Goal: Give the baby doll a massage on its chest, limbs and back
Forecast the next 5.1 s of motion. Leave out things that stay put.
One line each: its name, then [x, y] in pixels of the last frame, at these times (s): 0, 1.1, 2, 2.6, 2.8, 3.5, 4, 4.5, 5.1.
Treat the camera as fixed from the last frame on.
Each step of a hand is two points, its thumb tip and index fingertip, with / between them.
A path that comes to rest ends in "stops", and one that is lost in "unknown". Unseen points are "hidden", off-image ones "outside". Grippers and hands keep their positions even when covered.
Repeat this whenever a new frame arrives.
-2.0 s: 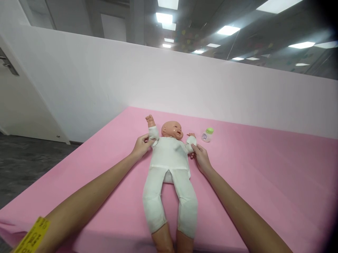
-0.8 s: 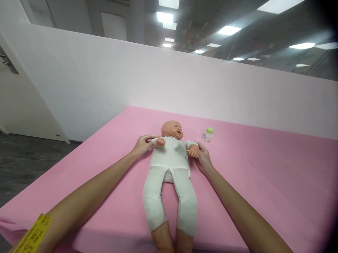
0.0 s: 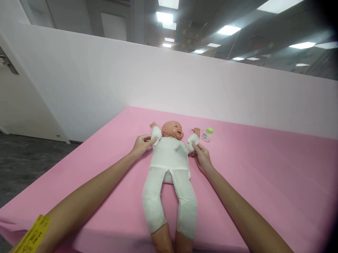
left hand: [158, 139]/[157, 140] [157, 138]/[155, 142] [158, 139]/[155, 142] [159, 141]/[158, 140] [159, 139]/[158, 140] [159, 139]/[158, 141] [158, 141]/[158, 140] [157, 138]/[156, 140] [151, 136]/[141, 143]

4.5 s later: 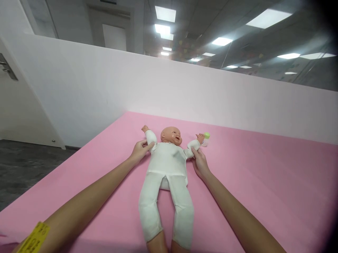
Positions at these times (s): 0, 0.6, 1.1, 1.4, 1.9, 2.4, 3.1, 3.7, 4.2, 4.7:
left hand: [156, 143]/[154, 146] [150, 142]/[140, 149] [143, 144]/[145, 139] [148, 147]/[152, 144] [146, 143]/[150, 144] [146, 143]/[151, 144] [147, 143]/[151, 143] [137, 190]/[156, 188] [150, 204]/[163, 201] [154, 198]/[168, 201]
right hand: [192, 148]/[191, 147] [190, 147]/[192, 151] [197, 145]/[196, 144] [196, 146]/[196, 145] [194, 146]/[195, 144] [194, 146]/[195, 141] [195, 146]/[194, 145] [195, 147]/[194, 144] [195, 147]/[195, 143] [193, 149]/[197, 141]

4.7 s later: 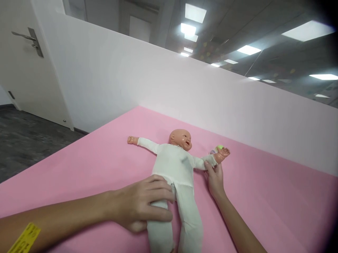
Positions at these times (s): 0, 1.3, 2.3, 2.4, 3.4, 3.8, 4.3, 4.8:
left hand: [158, 215]/[176, 226] [166, 165]/[175, 150] [164, 172]/[177, 172] [164, 172]/[177, 173] [165, 170]/[178, 167] [165, 170]/[175, 170] [167, 178]/[179, 173] [168, 185]/[183, 175]
right hand: [206, 162]/[211, 153] [198, 164]/[199, 156] [199, 164]/[199, 158] [199, 165]/[198, 158] [196, 167]/[195, 158] [198, 166]/[196, 158] [195, 172]/[192, 159] [192, 175]/[190, 161]

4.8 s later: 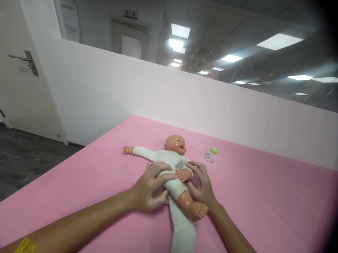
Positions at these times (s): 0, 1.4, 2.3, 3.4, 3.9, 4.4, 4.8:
left hand: [165, 190]/[178, 178] [169, 187]/[177, 178] [169, 186]/[176, 189] [161, 174]/[171, 171] [161, 175]/[171, 173] [161, 176]/[174, 170] [160, 180]/[174, 176]
right hand: [189, 179]/[186, 165] [190, 182]/[191, 169] [192, 176]/[192, 167] [190, 174]/[188, 168] stops

